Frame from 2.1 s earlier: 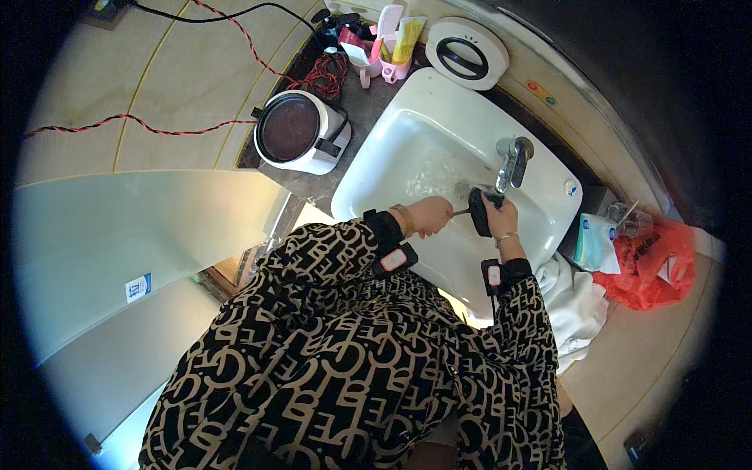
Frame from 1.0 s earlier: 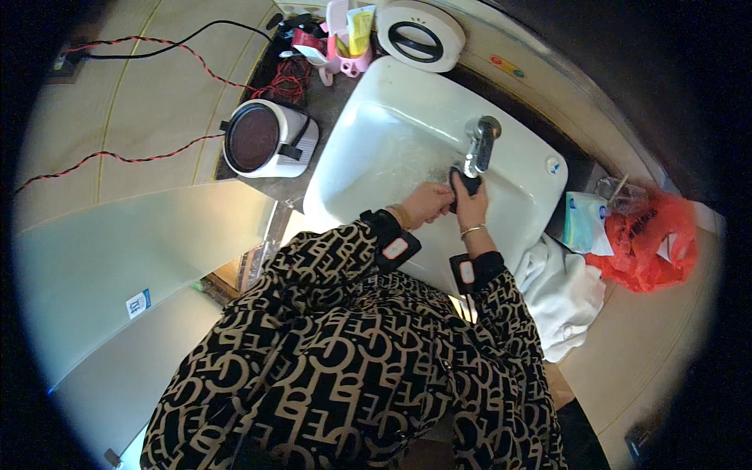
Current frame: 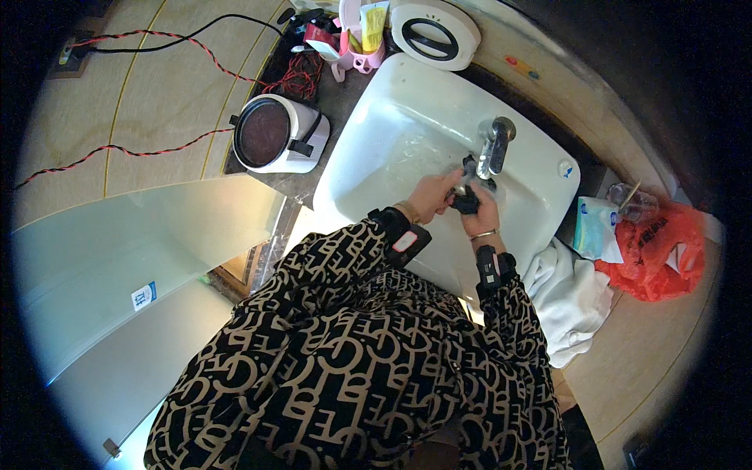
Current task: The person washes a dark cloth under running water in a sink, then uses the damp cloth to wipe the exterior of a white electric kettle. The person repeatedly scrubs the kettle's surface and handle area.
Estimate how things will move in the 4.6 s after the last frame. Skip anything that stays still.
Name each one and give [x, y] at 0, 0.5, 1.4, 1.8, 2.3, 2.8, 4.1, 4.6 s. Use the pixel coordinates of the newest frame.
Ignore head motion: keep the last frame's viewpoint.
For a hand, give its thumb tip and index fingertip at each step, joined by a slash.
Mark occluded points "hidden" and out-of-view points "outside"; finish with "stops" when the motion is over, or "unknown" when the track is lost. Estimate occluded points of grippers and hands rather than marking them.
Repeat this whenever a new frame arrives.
dark cloth with green patch: [468, 197] [477, 201] [461, 196] [462, 192] [461, 177] [467, 209] [465, 206] [472, 204]
metal spoon: [459, 190] [465, 197] [450, 200] [450, 211] [450, 224] [452, 195] [460, 195] [460, 198]
left hand: [461, 171]/[454, 195] [472, 176]/[469, 194] [456, 179]/[455, 192] [459, 169]/[463, 168] [460, 189]/[463, 174] [449, 159]/[461, 164] [473, 179]/[469, 184] [475, 185]/[472, 186]
right hand: [476, 182]/[471, 175] [482, 183]/[477, 176] [461, 180]/[459, 178] [457, 184]/[459, 179] [462, 197]/[464, 183] [476, 210]/[478, 205] [481, 184]/[478, 178] [488, 186]/[484, 181]

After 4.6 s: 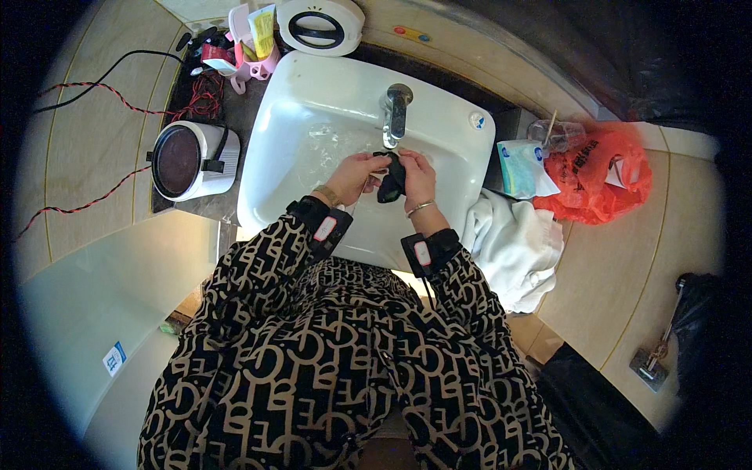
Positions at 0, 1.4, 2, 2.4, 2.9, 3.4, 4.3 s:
dark cloth with green patch: [391, 177] [380, 161] [381, 162] [392, 163] [407, 171] [406, 159] [403, 178]
metal spoon: [377, 174] hidden [372, 189] [373, 199] [370, 183] [318, 193] [313, 220]
left hand: [389, 158]/[388, 160] [375, 139]/[380, 150] [374, 134]/[381, 146] [388, 143]/[390, 158] [372, 136]/[381, 151] [318, 170]/[319, 165] [303, 186]/[315, 186]
right hand: [403, 156]/[398, 153] [379, 159]/[380, 152] [375, 167]/[380, 157] [378, 160]/[390, 147] [408, 152]/[408, 144] [401, 127]/[404, 131] [402, 149]/[401, 153]

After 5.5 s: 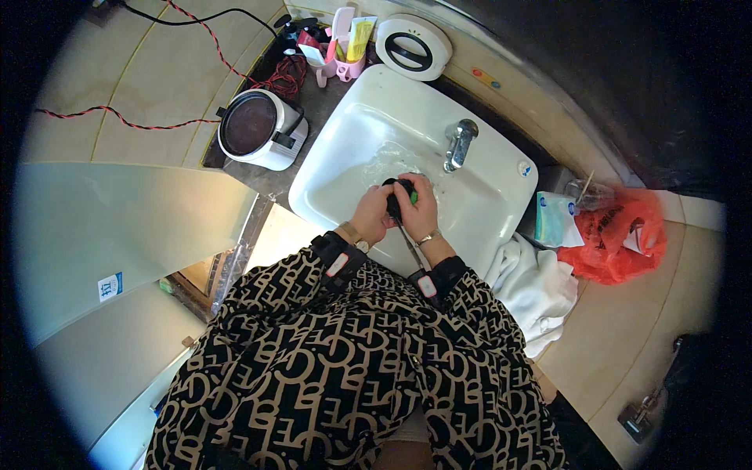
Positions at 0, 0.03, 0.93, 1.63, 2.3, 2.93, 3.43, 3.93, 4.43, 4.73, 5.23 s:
dark cloth with green patch: [399, 196] [396, 196] [427, 207] [431, 213] [402, 205] [334, 162] [306, 126] [297, 122] [269, 83] [279, 87] [237, 103]
metal spoon: [404, 234] [402, 235] [391, 179] [369, 202] [305, 230] [223, 256] [208, 251] [213, 239] [204, 246] stops
left hand: [393, 186]/[396, 186] [389, 186]/[393, 186] [381, 183]/[404, 163] [363, 209]/[377, 190] [302, 237]/[312, 219] [226, 248]/[228, 235] [207, 244]/[209, 232] [213, 233]/[216, 220] [204, 240]/[207, 226] stops
right hand: [397, 188]/[402, 175] [395, 188]/[399, 175] [423, 198]/[426, 193] [422, 202]/[425, 200] [407, 170]/[404, 194] [324, 160]/[333, 141] [302, 127]/[307, 114] [295, 127]/[300, 115] [269, 87]/[266, 79] [283, 89]/[278, 84] [241, 99]/[235, 99]

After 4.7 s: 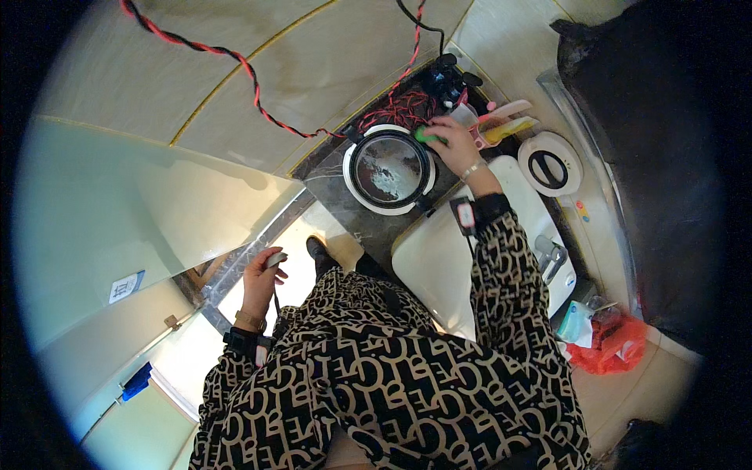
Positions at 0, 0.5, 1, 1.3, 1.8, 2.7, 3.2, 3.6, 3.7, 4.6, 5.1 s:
dark cloth with green patch: [427, 136] [371, 126] [391, 123] [413, 125] [406, 126] [442, 167] [375, 117] [442, 157] [442, 180] [432, 180] [429, 186]
right hand: [430, 142]/[427, 133] [377, 124]/[371, 120] [402, 124]/[391, 122] [419, 125]/[406, 124] [414, 125]/[403, 125] [447, 169]/[441, 159] [378, 122]/[376, 112] [436, 165]/[445, 160] [436, 183]/[446, 179] [427, 184]/[438, 183] [427, 188]/[437, 185]

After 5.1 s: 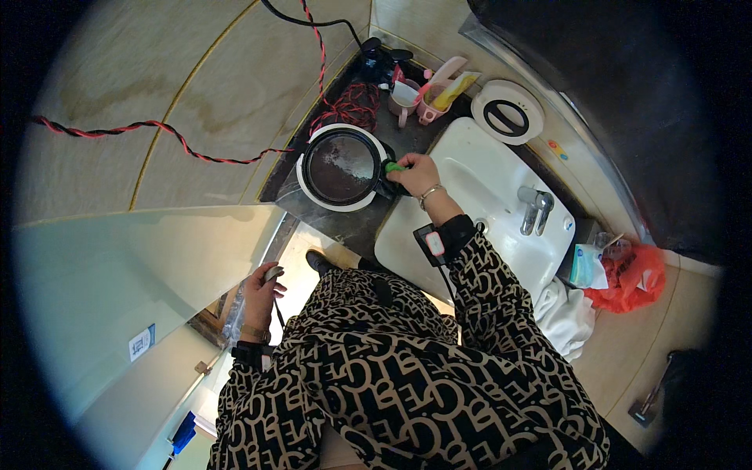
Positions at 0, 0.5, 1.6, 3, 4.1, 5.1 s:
dark cloth with green patch: [391, 170] [345, 115] [373, 205] [367, 208] [372, 208] [310, 215]
metal spoon: [274, 286] [271, 294] [253, 268] [257, 270] [265, 254] [290, 235]
left hand: [275, 277]/[277, 264] [272, 286]/[274, 272] [258, 261]/[262, 249] [261, 265]/[265, 254] [275, 254]/[275, 241] [294, 227]/[302, 224]
right hand: [390, 173]/[400, 167] [347, 121]/[351, 109] [370, 205]/[383, 203] [370, 219]/[371, 202] [374, 219]/[372, 204] [314, 223]/[318, 205]

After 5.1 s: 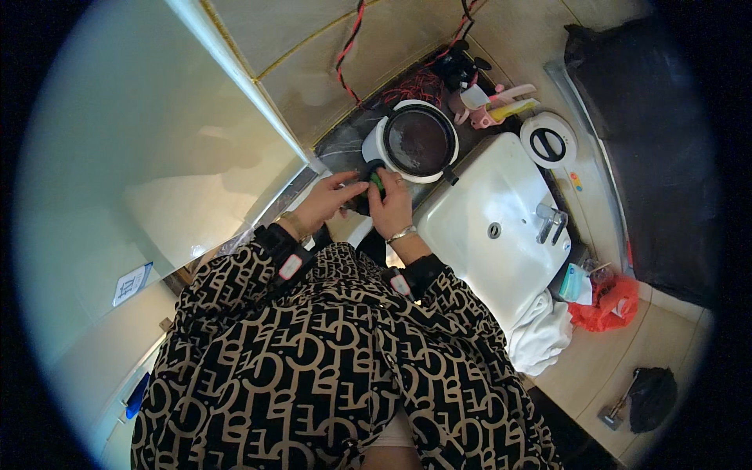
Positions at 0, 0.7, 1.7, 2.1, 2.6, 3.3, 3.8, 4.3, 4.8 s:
dark cloth with green patch: [372, 177] [371, 145] [374, 174] [377, 159] [383, 131] [341, 159] [360, 149] [367, 144] [370, 133]
metal spoon: [350, 192] [369, 210] [361, 213] [392, 207] [421, 235] stops
left hand: [362, 183]/[362, 184] [366, 138]/[365, 130] [360, 164]/[358, 164] [369, 128]/[359, 128] [375, 144]/[383, 121] [339, 165]/[331, 153] [376, 120]/[373, 116] stops
right hand: [375, 186]/[381, 170] [373, 215]/[372, 208] [359, 209]/[359, 206] [393, 220]/[392, 207] [419, 242]/[412, 241] [417, 240]/[411, 239] [417, 242]/[412, 241] stops

